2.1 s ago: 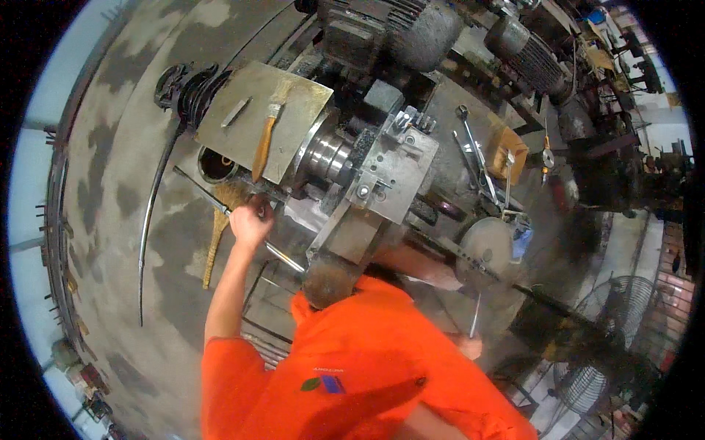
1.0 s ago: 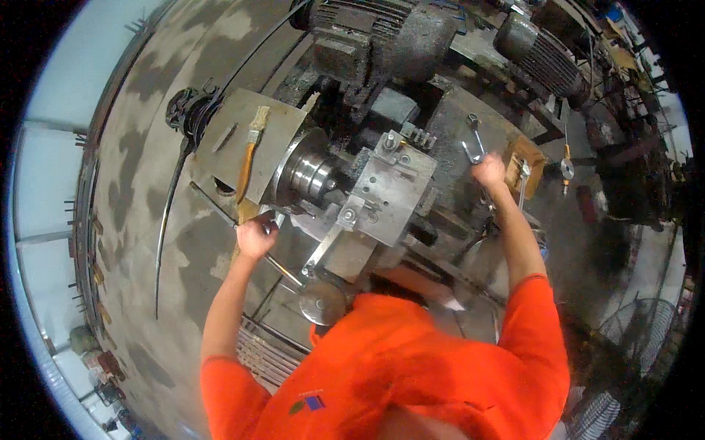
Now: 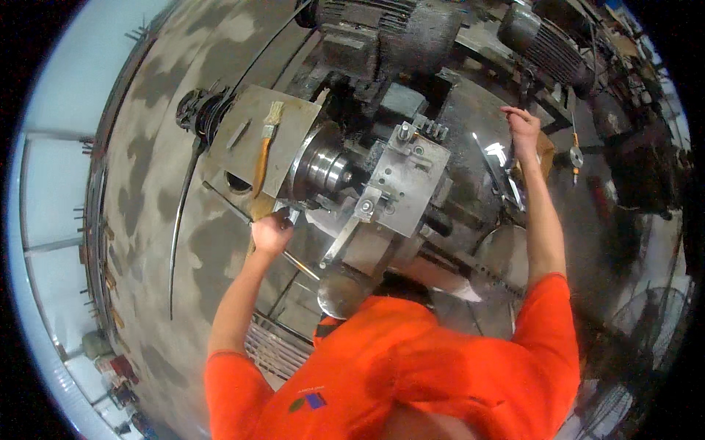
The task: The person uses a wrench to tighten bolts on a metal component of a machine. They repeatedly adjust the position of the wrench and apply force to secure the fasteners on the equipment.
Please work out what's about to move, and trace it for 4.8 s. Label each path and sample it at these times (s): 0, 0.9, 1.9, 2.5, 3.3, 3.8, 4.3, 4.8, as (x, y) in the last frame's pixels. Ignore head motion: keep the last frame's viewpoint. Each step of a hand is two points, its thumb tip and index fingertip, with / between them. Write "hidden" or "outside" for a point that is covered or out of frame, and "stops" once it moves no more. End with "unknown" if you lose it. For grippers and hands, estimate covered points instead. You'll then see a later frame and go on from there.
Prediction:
long dark double-ended ring wrench: (522, 119) (448, 228) (440, 210) (433, 246) (426, 257) (422, 259) stops
left hand: (288, 225)/(287, 213) (295, 222)/(294, 212) (294, 224)/(292, 216) (294, 220)/(294, 213) stops
right hand: (511, 118)/(503, 112) (451, 240)/(451, 244) (448, 219)/(456, 219) (431, 249)/(429, 254) (420, 257)/(419, 258) stops

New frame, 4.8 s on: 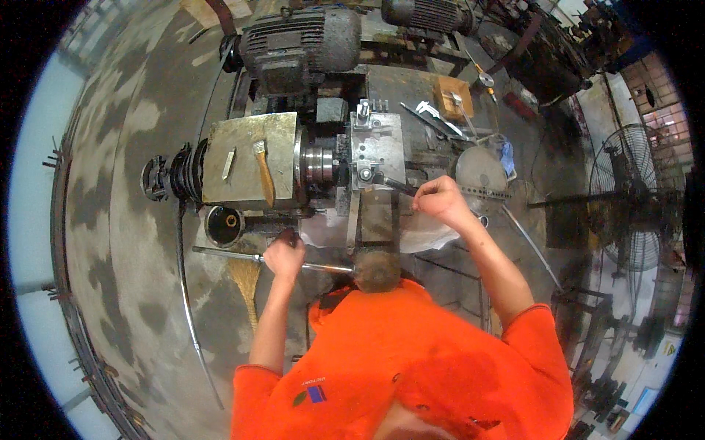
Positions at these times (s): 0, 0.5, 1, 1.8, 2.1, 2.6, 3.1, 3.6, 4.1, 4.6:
long dark double-ended ring wrench: (425, 196) (426, 195) (424, 196) (430, 191) (423, 217) (416, 218) (415, 219) (415, 219) (416, 219) (434, 223)
left hand: (296, 238)/(291, 237) (297, 239)/(290, 234) (297, 239)/(291, 234) (364, 205)/(345, 192) (378, 195)/(353, 179) (375, 192)/(351, 176) (375, 191)/(352, 176) (375, 192)/(352, 176) (376, 191)/(352, 175) (340, 170)/(345, 159)
right hand: (421, 202)/(416, 205) (422, 200)/(417, 204) (421, 202)/(415, 207) (439, 204)/(423, 198) (433, 230)/(415, 213) (426, 231)/(408, 216) (423, 231)/(405, 217) (423, 232)/(405, 217) (424, 233)/(405, 218) (438, 227)/(421, 214)

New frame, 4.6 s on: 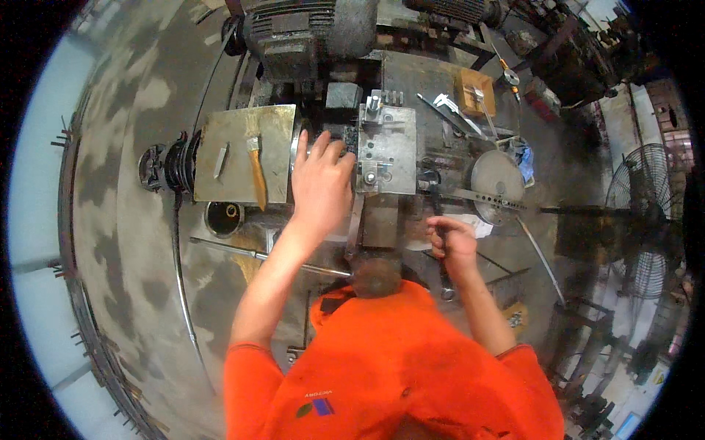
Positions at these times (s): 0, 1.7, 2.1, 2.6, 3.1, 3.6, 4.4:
long dark double-ended ring wrench: (442, 232) (441, 237) (411, 233) (410, 233) (438, 202) (433, 163) (401, 121)
right hand: (445, 237)/(429, 222) (444, 247)/(429, 233) (420, 247)/(399, 237) (412, 246)/(395, 236) (436, 210)/(422, 213) (432, 169)/(431, 175) (397, 130)/(404, 128)

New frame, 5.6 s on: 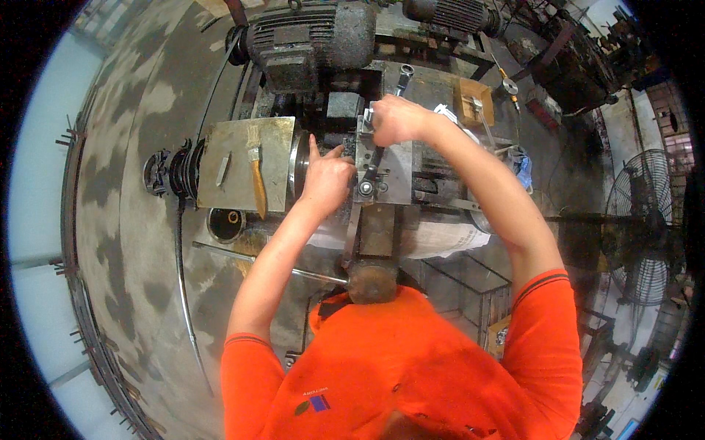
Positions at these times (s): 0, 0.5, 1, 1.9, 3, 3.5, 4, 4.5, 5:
long dark double-ended ring wrench: (387, 125) (417, 153) (418, 232) (341, 258) (430, 186) (423, 166) (431, 186) (424, 226) (422, 226)
left hand: (337, 181)/(348, 173) (339, 179)/(348, 174) (336, 179)/(348, 173) (338, 175)/(347, 172) (338, 177)/(346, 174) (338, 179)/(350, 172) (338, 178)/(349, 173) (338, 177)/(347, 173) (300, 258)/(302, 248)
right hand: (386, 138)/(391, 132) (415, 158)/(422, 156) (417, 237)/(407, 235) (334, 251)/(318, 243) (427, 190)/(431, 191) (419, 169)/(427, 170) (421, 188)/(424, 192) (427, 239)/(408, 238) (470, 263)/(437, 263)

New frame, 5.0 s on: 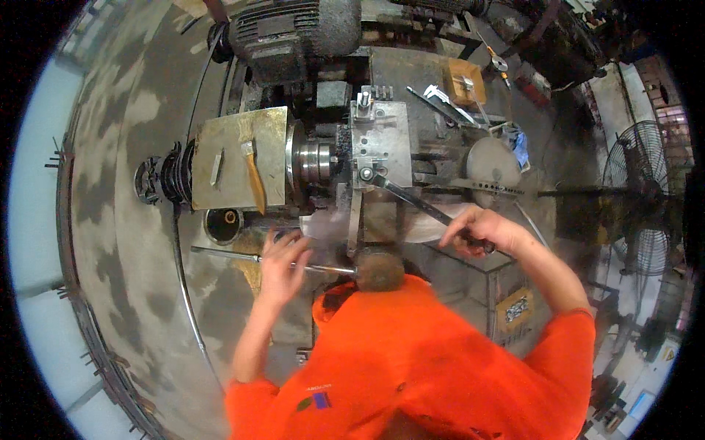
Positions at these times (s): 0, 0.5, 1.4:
left hand: (304, 252)/(305, 241) (229, 264)/(232, 264) (240, 248)/(233, 247)
right hand: (478, 242)/(444, 244) (478, 257)/(448, 258) (465, 257)/(443, 245)

